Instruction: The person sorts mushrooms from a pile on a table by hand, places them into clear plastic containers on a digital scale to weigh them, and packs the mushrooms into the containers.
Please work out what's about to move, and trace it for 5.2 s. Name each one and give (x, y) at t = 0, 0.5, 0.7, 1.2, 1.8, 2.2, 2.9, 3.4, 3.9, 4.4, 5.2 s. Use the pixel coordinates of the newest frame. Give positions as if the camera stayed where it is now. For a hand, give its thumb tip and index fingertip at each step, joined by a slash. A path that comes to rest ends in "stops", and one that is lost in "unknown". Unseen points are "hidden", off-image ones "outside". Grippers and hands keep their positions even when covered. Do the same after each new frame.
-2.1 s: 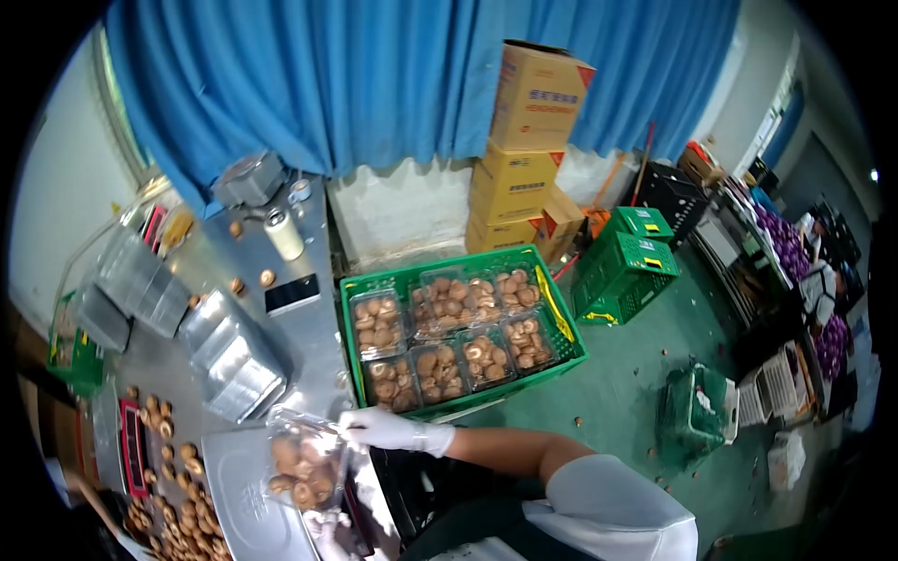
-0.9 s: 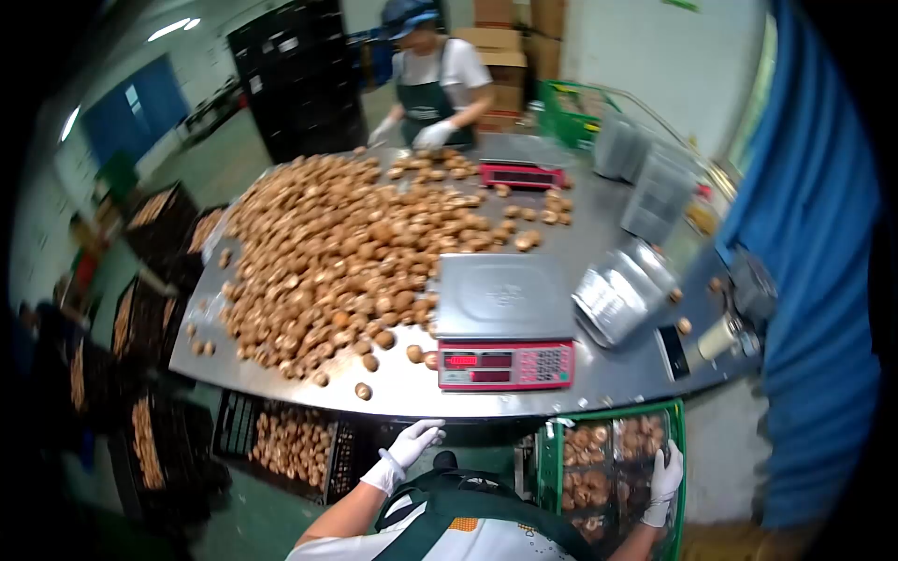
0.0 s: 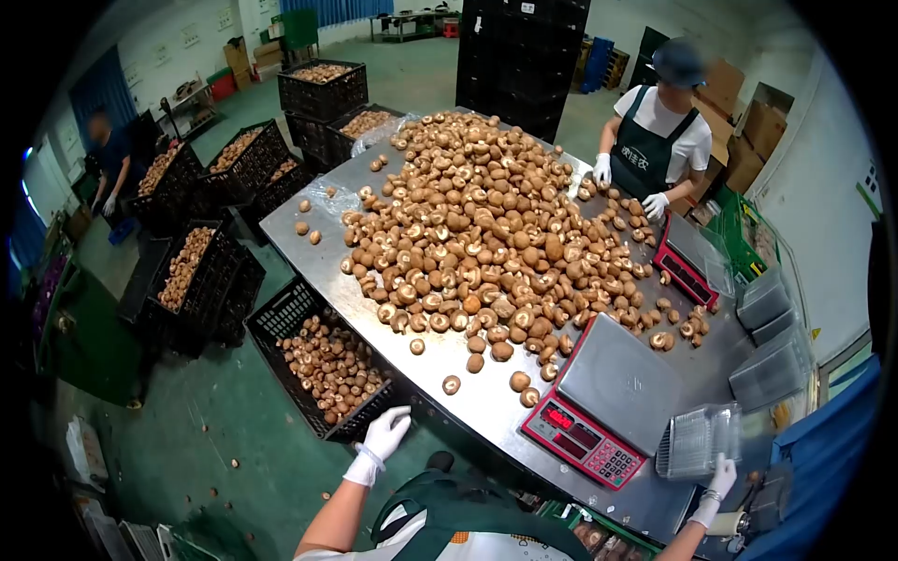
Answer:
clear plastic mushroom container: (699, 442) (642, 406) (634, 401) stops
small brown mushroom: (450, 384) (450, 385) (382, 381) hidden hidden hidden hidden hidden hidden hidden hidden
round brown mushroom: hidden hidden hidden hidden (385, 310) (352, 309) (389, 311) hidden hidden hidden hidden
handful of brown mushrooms: hidden hidden hidden hidden (437, 310) (402, 295) (399, 338) (632, 344) (631, 378) (628, 407) (628, 407)
small brown mushroom: hidden hidden hidden hidden hidden hidden hidden hidden (384, 278) (335, 290) hidden
left hand: (408, 421)/(408, 410) (455, 394)/(450, 374) (390, 390)/(378, 371) (387, 330)/(391, 308) (371, 301)/(389, 310) (342, 295)/(363, 301) (383, 317)/(388, 284) (361, 292)/(361, 269) (387, 287)/(387, 266) (335, 297)/(332, 284) (369, 305)/(387, 314)
right hand: (718, 455)/(718, 469) (648, 443)/(652, 442) (633, 450)/(651, 425) (456, 308)/(464, 297) (438, 293)/(434, 297) (404, 287)/(402, 282) (397, 312)/(389, 315) (629, 348)/(649, 342) (602, 323)/(616, 308) (412, 287)/(416, 277) (447, 285)/(452, 267)

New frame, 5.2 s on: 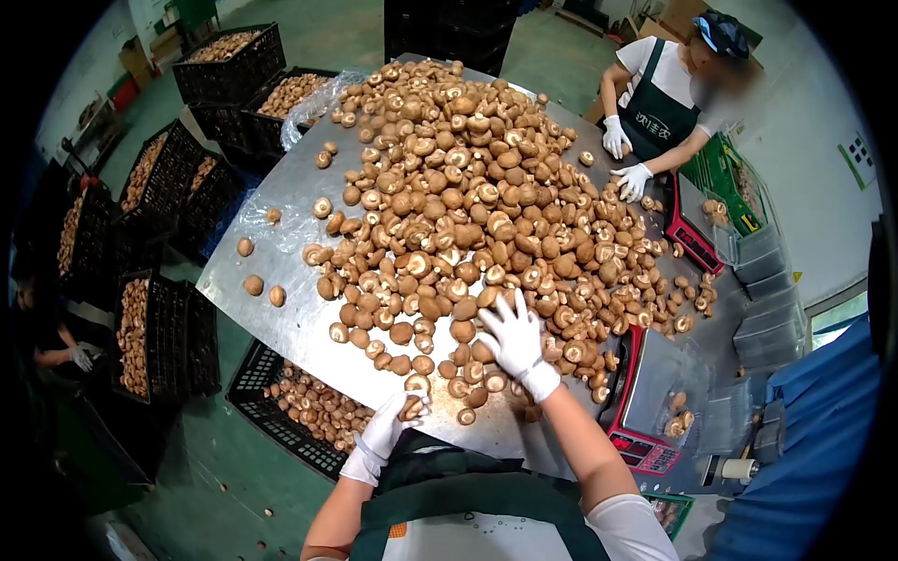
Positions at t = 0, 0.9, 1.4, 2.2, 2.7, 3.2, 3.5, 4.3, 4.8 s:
large brown mushroom: hidden hidden hidden (459, 335) (476, 368) (559, 388) (538, 401) hidden hidden
handful of brown mushrooms: hidden hidden (478, 359) (501, 352) (488, 370) (584, 413) (679, 416) stops
small brown mushroom: hidden hidden hidden hidden hidden hidden hidden (505, 443) (410, 417)
left hand: (398, 393)/(419, 391) (401, 378)/(427, 376) (383, 383)/(376, 366) (438, 328)/(460, 324) (464, 361)/(481, 351) (555, 383)/(562, 363) (534, 398)/(535, 377) (507, 457)/(509, 434) (414, 428)/(402, 406)
right hand: (483, 336)/(484, 311) (470, 332)/(476, 309) (478, 362)/(481, 342) (522, 355)/(503, 328) (503, 363)/(488, 351) (609, 407)/(596, 390) (690, 412)/(694, 400) (497, 415)/(486, 394) (537, 376)/(539, 361)

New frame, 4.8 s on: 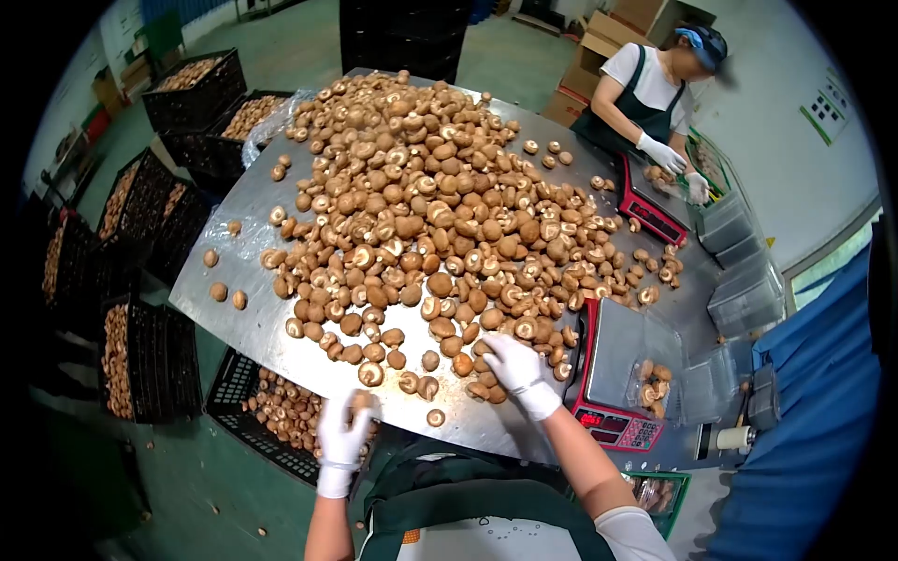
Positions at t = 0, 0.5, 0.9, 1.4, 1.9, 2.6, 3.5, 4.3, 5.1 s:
handful of brown mushrooms: hidden (441, 367) (401, 367) (392, 382) (372, 388) (447, 369) (657, 392) (657, 392) hidden
handful of brown mushrooms: hidden hidden hidden (436, 282) (439, 314) (506, 370) (664, 384) (664, 384) hidden
left hand: (366, 412)/(352, 390) (405, 380)/(402, 358) (382, 360)/(405, 354) (371, 358)/(399, 352) (344, 367)/(370, 351) (446, 355)/(456, 339) (578, 350)/(581, 327) (424, 311)/(428, 286) (437, 317)/(434, 297)
right hand: (486, 353)/(487, 338) (459, 364)/(447, 353) (448, 324)/(444, 317) (439, 281)/(433, 268) (447, 294)/(426, 294) (527, 355)/(510, 337) (688, 396)/(694, 376) (521, 375)/(520, 363) (454, 309)/(453, 284)

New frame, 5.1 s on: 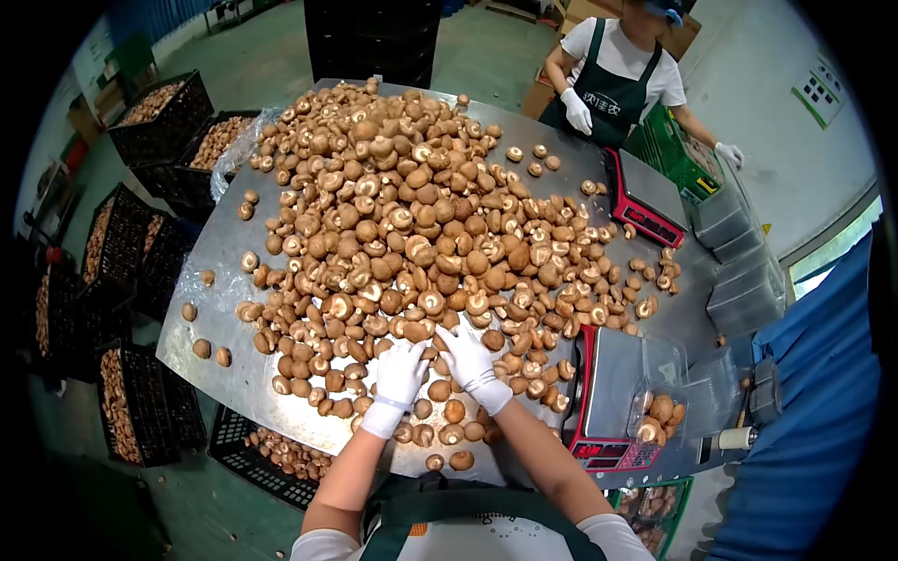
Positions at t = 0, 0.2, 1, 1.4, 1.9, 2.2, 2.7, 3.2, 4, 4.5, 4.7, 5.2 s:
clear plastic mushroom container: (661, 400) (661, 400) (661, 400) (661, 400) (661, 400) (661, 400) (664, 405) (653, 405) (641, 410) (700, 491) outside outside
round brown mushroom: hidden (456, 343) (437, 366) (630, 400) hidden hidden hidden hidden hidden hidden hidden hidden
round brown mushroom: hidden (400, 367) (387, 379) (444, 392) (506, 416) hidden hidden hidden hidden hidden hidden hidden
left hand: (425, 364)/(420, 344) (393, 366)/(392, 360) (374, 391)/(374, 368) (431, 399)/(435, 380) (516, 417)/(508, 391) (619, 437)/(616, 426) (653, 427)/(651, 418) (634, 426)/(644, 405) (611, 432)/(609, 425) (666, 493)/(670, 483) (677, 494)/(679, 487) (683, 474)/(685, 467)
right hand: (442, 354)/(439, 328) (457, 347)/(453, 333) (426, 375)/(427, 351) (630, 404)/(628, 388) (724, 430)/(716, 420) (698, 423)/(710, 403) (687, 425)/(699, 399) (678, 406)/(691, 382) (667, 436)/(654, 444) (712, 518)/(710, 516) outside (680, 560)/(683, 560)

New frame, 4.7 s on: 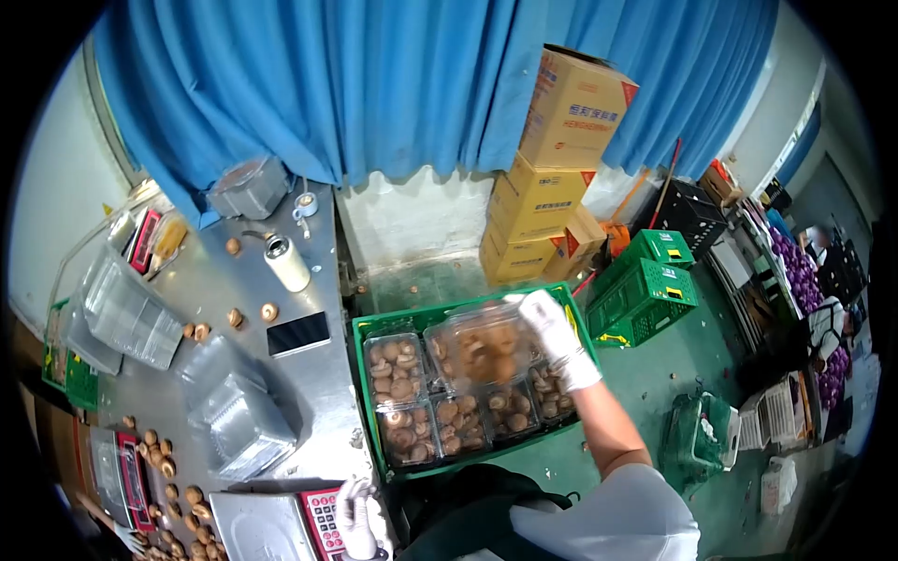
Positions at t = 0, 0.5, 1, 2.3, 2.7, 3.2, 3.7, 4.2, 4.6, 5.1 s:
clear plastic mushroom container: (484, 349) (504, 341) hidden hidden hidden hidden hidden hidden hidden hidden
clear plastic mushroom container: (236, 408) (236, 408) (231, 419) (267, 544) stops
left hand: (362, 495)/(353, 476) (330, 508)/(322, 493) outside outside outside outside outside outside outside outside
right hand: (519, 307)/(520, 311) (484, 303)/(483, 292) (258, 437)/(252, 427) outside outside outside outside outside outside outside

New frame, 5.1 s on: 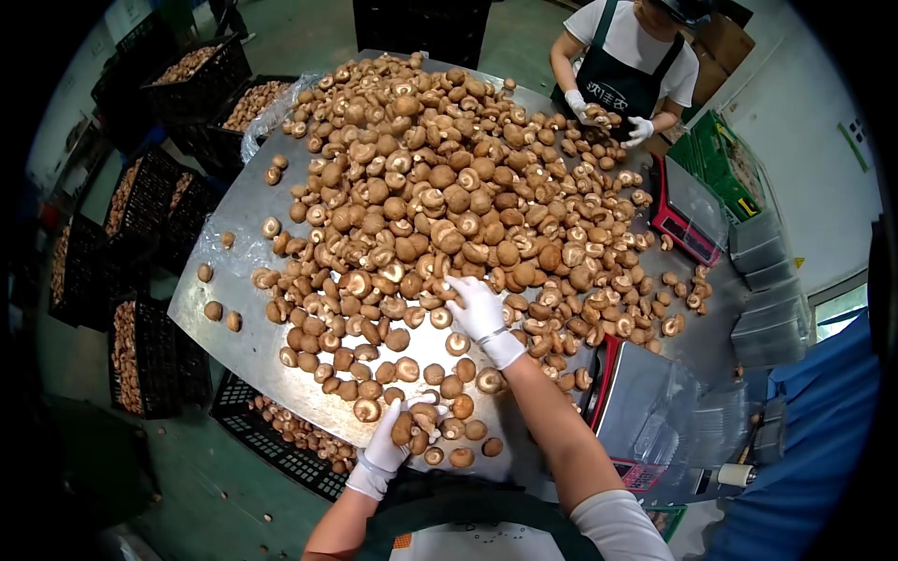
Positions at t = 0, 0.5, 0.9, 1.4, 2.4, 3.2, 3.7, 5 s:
handful of brown mushrooms: (415, 426) (418, 417) (403, 413) (423, 400) (680, 443) (663, 447) stops
handful of brown mushrooms: hidden hidden (522, 273) (506, 355) (678, 440) (665, 436) stops
brown mushroom with pale underside: hidden hidden hidden hidden hidden (423, 435) (386, 431) (313, 405)
handful of brown mushrooms: hidden hidden hidden hidden hidden (491, 383) (455, 390) (478, 417)
left hand: (393, 400)/(428, 400) (396, 393)/(430, 390) (374, 400)/(403, 394) (392, 398)/(416, 386) (685, 446)/(693, 427) (414, 457)/(416, 439) (352, 419)/(385, 402) (312, 410)/(301, 404)
right hand: (449, 305)/(451, 279) (435, 384)/(428, 362) (512, 282)/(527, 262) (527, 333)/(498, 327) (676, 443)/(693, 423) (482, 394)/(487, 369) (458, 376)/(459, 359) (504, 391)/(469, 402)

